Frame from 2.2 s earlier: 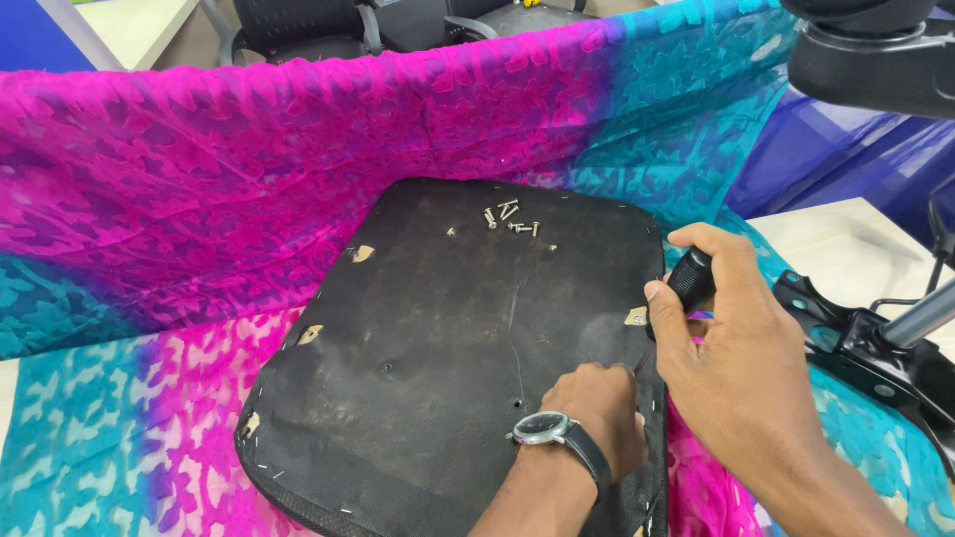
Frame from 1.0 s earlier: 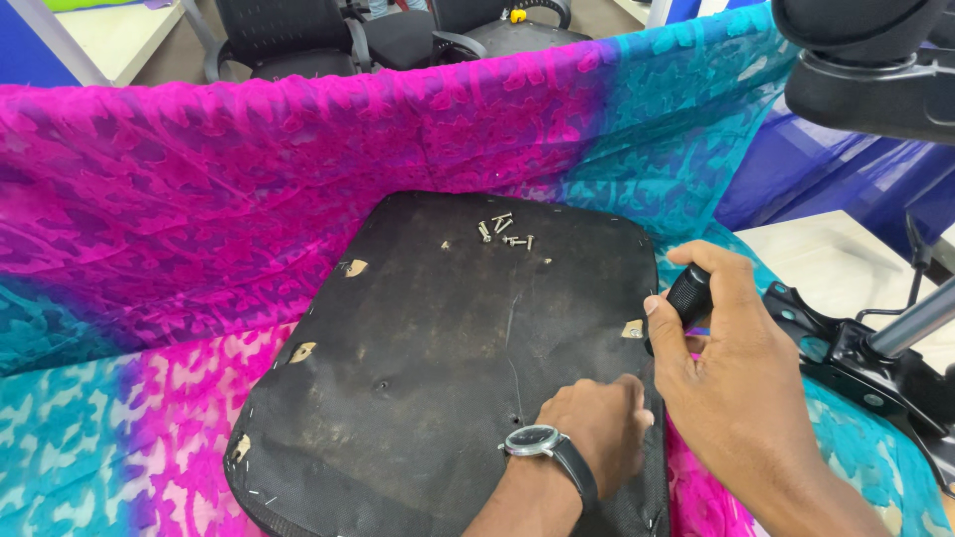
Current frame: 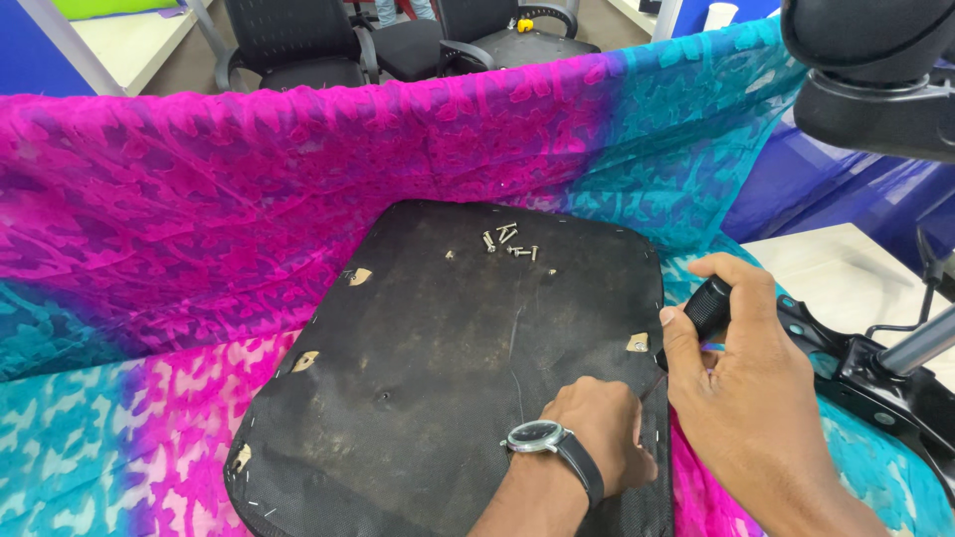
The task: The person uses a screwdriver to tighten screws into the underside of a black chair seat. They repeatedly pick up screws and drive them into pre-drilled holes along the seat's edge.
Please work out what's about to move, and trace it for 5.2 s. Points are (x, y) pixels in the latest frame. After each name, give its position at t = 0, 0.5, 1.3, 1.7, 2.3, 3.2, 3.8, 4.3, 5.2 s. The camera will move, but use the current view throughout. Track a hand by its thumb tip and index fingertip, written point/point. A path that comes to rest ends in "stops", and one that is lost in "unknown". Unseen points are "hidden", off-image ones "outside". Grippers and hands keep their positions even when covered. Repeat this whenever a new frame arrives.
black-handled screwdriver: (694, 324) (689, 324) (687, 324) (687, 323) (690, 335) (697, 347) (710, 348) (705, 346) (680, 342)
left hand: (637, 469)/(618, 451) (632, 475)/(619, 455) (645, 451)/(621, 447) (640, 486)/(629, 458) (653, 461)/(640, 461) (665, 478)/(637, 460) (642, 458)/(622, 440) (650, 462)/(623, 443) (653, 458)/(642, 434)
right hand: (668, 317)/(706, 264) (664, 317)/(701, 263) (662, 318)/(698, 266) (662, 320)/(697, 266) (659, 335)/(696, 275) (667, 346)/(701, 286) (682, 341)/(721, 285) (681, 346)/(717, 283) (647, 342)/(675, 277)

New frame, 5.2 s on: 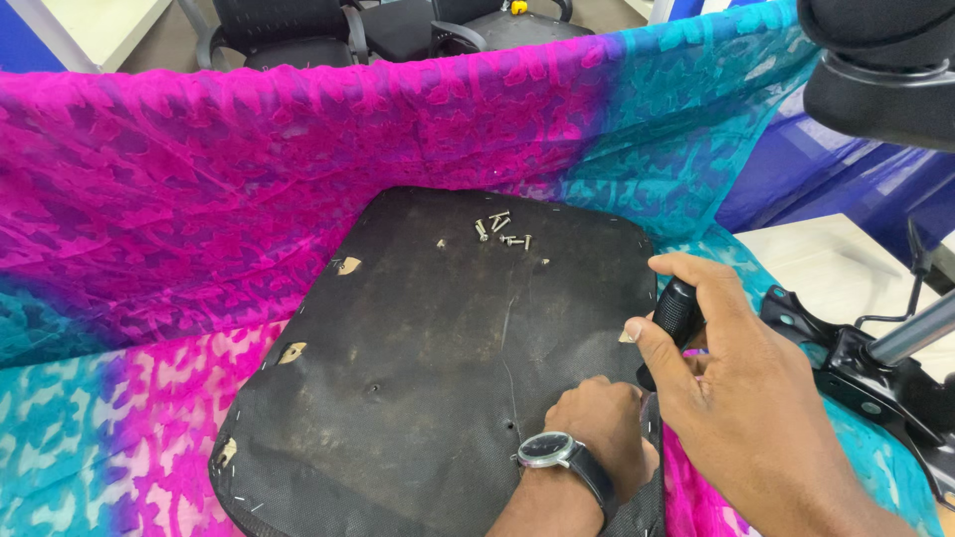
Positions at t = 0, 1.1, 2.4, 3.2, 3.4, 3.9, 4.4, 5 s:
black-handled screwdriver: (668, 331) (673, 339) (639, 332) (656, 339) (675, 348) (653, 329) (665, 357) (681, 351)
left hand: (639, 447)/(629, 423) (632, 470)/(622, 438) (626, 430)/(611, 423) (633, 442)/(619, 416) (638, 453)/(620, 427) (635, 450)/(620, 431) (632, 467)/(617, 448) (626, 472)/(616, 454)
right hand: (636, 332)/(665, 266) (639, 348)/(671, 287) (640, 342)/(632, 286) (649, 351)/(660, 284) (646, 326)/(666, 314) (645, 336)/(668, 276) (615, 354)/(659, 305) (643, 328)/(672, 309)

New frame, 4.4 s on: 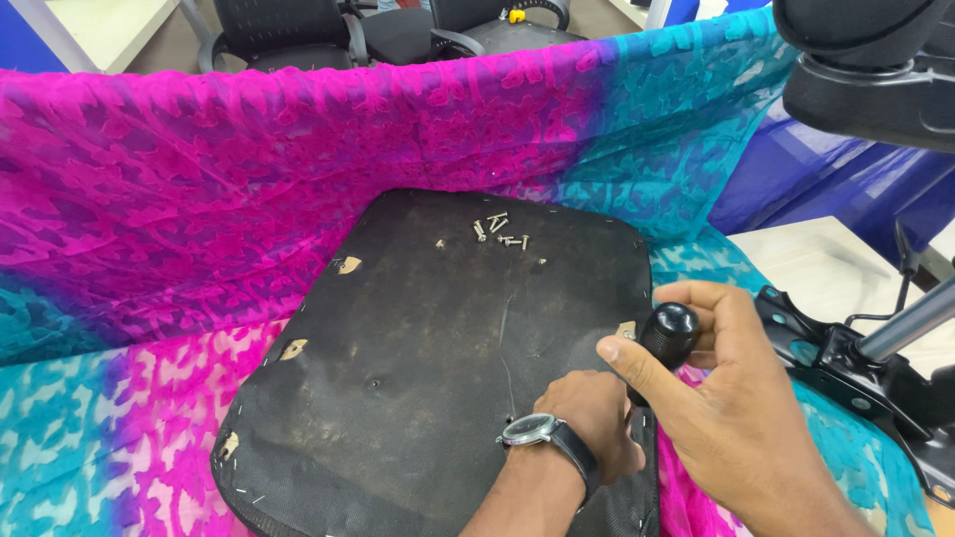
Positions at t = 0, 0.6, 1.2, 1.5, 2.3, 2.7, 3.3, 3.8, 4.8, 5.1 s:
black-handled screwdriver: (661, 351) (677, 345) (672, 329) (687, 333) (679, 323) (664, 330) (658, 323) (656, 332) (649, 335) (674, 343)
left hand: (629, 462)/(614, 444) (623, 467)/(613, 450) (626, 451)/(615, 427) (623, 437)/(624, 428) (641, 443)/(618, 427) (642, 467)/(605, 429) (641, 441)/(622, 420) (636, 462)/(619, 425) (638, 449)/(604, 424) (628, 460)/(615, 443)
right hand: (612, 348)/(655, 301) (640, 322)/(668, 305) (636, 311)/(657, 284) (650, 309)/(675, 291) (644, 315)/(672, 275) (630, 329)/(663, 285) (622, 321)/(640, 281) (625, 339)/(644, 262) (642, 347)/(651, 284) (627, 330)/(654, 306)

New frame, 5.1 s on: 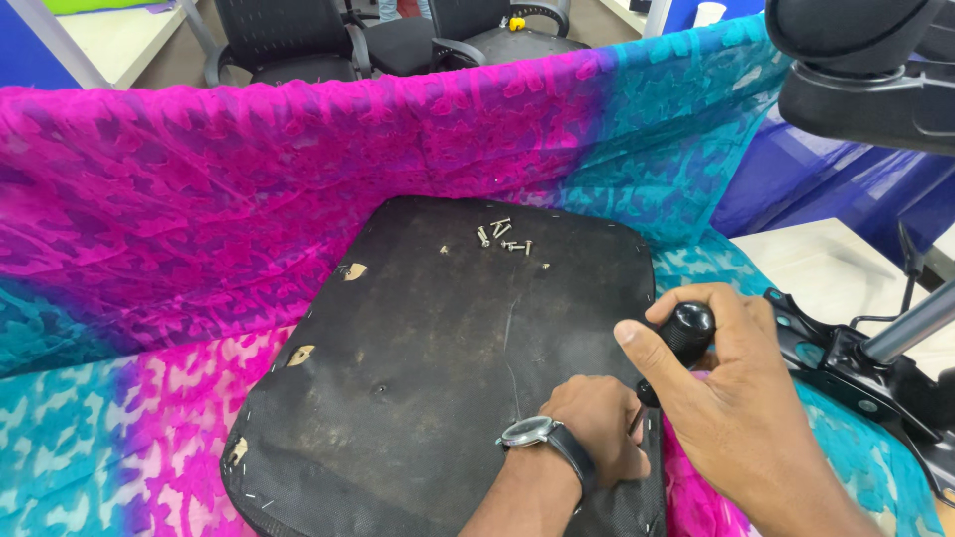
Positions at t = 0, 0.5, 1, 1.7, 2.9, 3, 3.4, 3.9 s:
black-handled screwdriver: (675, 349) (662, 346) (673, 361) (661, 344) (668, 345) (663, 344) (660, 326) (650, 350)
left hand: (631, 466)/(618, 449) (642, 457)/(620, 435) (630, 472)/(608, 454) (628, 460)/(609, 448) (625, 470)/(614, 457) (636, 468)/(611, 442) (638, 441)/(625, 440) (628, 441)/(606, 435)
right hand: (628, 337)/(654, 313) (631, 350)/(654, 318) (629, 349)/(671, 335) (644, 358)/(676, 323) (630, 340)/(669, 303) (630, 343)/(668, 305) (646, 329)/(667, 300) (606, 355)/(641, 323)

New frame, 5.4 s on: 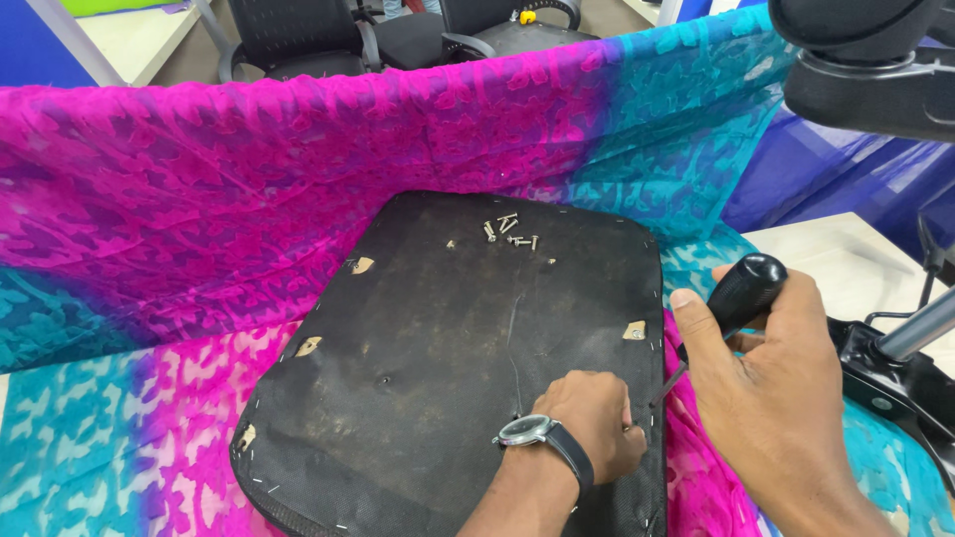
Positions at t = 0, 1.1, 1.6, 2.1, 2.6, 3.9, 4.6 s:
black-handled screwdriver: (722, 315) (693, 321) (694, 321) (699, 314) (686, 316) (682, 323) (695, 323)
left hand: (627, 442)/(616, 440) (645, 449)/(625, 436) (642, 458)/(629, 423) (638, 450)/(645, 435) (633, 455)/(642, 432) (640, 435)/(614, 426) (634, 403)/(604, 405)
right hand: (683, 298)/(728, 289) (651, 321)/(692, 326) (651, 319)/(689, 315) (656, 318)/(694, 307) (645, 322)/(676, 310) (641, 325)/(670, 310) (654, 323)/(677, 314)

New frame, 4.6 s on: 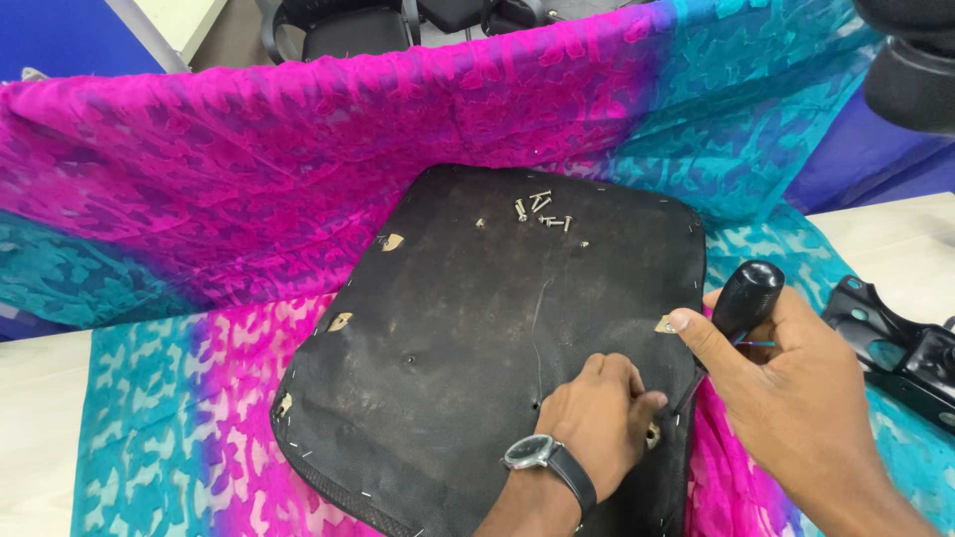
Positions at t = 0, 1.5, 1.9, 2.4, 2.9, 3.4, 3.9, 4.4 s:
black-handled screwdriver: (728, 325) (690, 313) (690, 296) (674, 254) (637, 184) (601, 128) (592, 166) (598, 177)
silver screw: hidden (609, 394) (610, 384) (578, 345) (556, 278) (527, 208) (537, 234) (538, 236)
left hand: (658, 401)/(626, 399) (582, 394)/(578, 391) (584, 386)/(579, 382) (583, 373)/(573, 376) (556, 310)/(547, 299) (543, 272)/(532, 248) (569, 297)/(523, 231) (575, 302)/(542, 237)
right hand: (681, 324)/(709, 313) (659, 308)/(687, 296) (662, 288)/(691, 276) (641, 244)/(668, 235) (605, 178)/(636, 165) (569, 123)/(597, 109) (564, 162)/(591, 151) (568, 176)/(595, 165)

